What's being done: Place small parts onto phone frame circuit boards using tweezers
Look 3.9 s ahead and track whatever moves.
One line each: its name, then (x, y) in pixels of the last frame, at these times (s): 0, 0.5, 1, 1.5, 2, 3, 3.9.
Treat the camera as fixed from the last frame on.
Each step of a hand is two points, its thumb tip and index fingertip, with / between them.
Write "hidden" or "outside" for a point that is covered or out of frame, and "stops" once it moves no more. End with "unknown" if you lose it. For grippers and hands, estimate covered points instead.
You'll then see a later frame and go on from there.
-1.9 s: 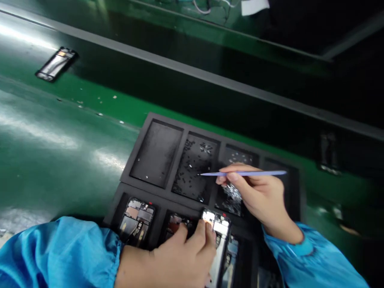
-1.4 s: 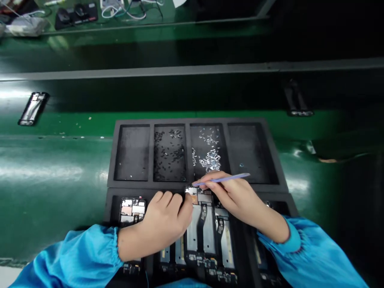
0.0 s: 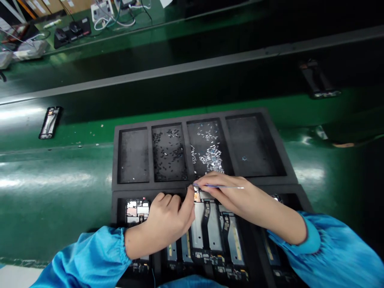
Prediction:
lavender tweezers: (220, 186) (221, 173) (238, 167) (243, 177) (239, 176) (244, 173) (228, 162)
left hand: (190, 205)/(191, 187) (190, 204)/(191, 186) (188, 203)/(190, 186) (184, 205)/(189, 188) (183, 205)/(190, 186) (184, 205)/(187, 186) (208, 235)/(202, 208)
right hand: (206, 187)/(196, 188) (210, 176)/(202, 178) (222, 171)/(215, 173) (226, 176)/(231, 177) (226, 175)/(232, 177) (233, 171)/(238, 173) (215, 169)/(211, 170)

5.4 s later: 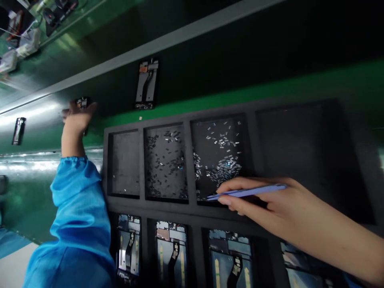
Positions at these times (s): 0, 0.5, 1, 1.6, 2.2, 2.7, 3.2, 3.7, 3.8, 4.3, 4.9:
lavender tweezers: hidden (247, 188) (268, 188) (234, 229) (248, 204) (189, 190) (198, 170) (221, 122) (170, 128) (185, 113) (183, 116)
phone frame with circuit board: (81, 110) (81, 113) outside (203, 283) (202, 276) (196, 267) (190, 255) (187, 263) (185, 262) (199, 238) (196, 241)
left hand: (99, 100)/(85, 97) (88, 113)/(62, 117) (207, 279)/(181, 255) outside/(214, 268) outside/(213, 283) outside/(212, 286) outside/(221, 277) outside/(218, 283) outside/(217, 284) (218, 265)/(212, 236) (209, 268)/(216, 264)

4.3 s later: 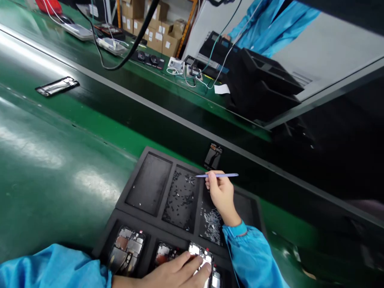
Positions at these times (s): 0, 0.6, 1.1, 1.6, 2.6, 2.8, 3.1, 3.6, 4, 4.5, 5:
lavender tweezers: (217, 175) (216, 176) (235, 254) (252, 287) (254, 287) (257, 269) (236, 247) (233, 251) (252, 262) (241, 255) (243, 257)
phone frame with circuit board: (199, 270) (199, 271) outside outside outside outside outside outside outside stops
left hand: outside/(209, 270) outside (209, 251)/(206, 254) (218, 276)/(207, 265) (205, 263)/(201, 261) (200, 262)/(198, 257) (192, 278)/(194, 252) (187, 271)/(193, 240) (185, 267)/(193, 240) stops
right hand: (209, 173)/(206, 176) (209, 174)/(207, 177) (237, 245)/(223, 254) (245, 279)/(228, 272) (247, 277)/(229, 273) (247, 261)/(229, 256) (231, 244)/(215, 241) (223, 246)/(213, 243) (244, 252)/(232, 250) (234, 246)/(226, 241) (235, 246)/(226, 242)

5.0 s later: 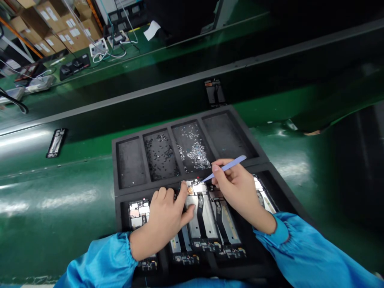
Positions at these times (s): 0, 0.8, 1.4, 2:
lavender tweezers: (224, 168) (216, 167) (290, 162) (248, 155)
phone frame with circuit board: (202, 215) (196, 213) (193, 216) (152, 108)
left hand: (190, 204)/(184, 183) (185, 200)/(180, 181) (197, 222)/(175, 196) (163, 111)/(154, 106)
right hand: (212, 165)/(211, 166) (207, 160)/(207, 164) (288, 153)/(270, 154) (241, 150)/(231, 156)

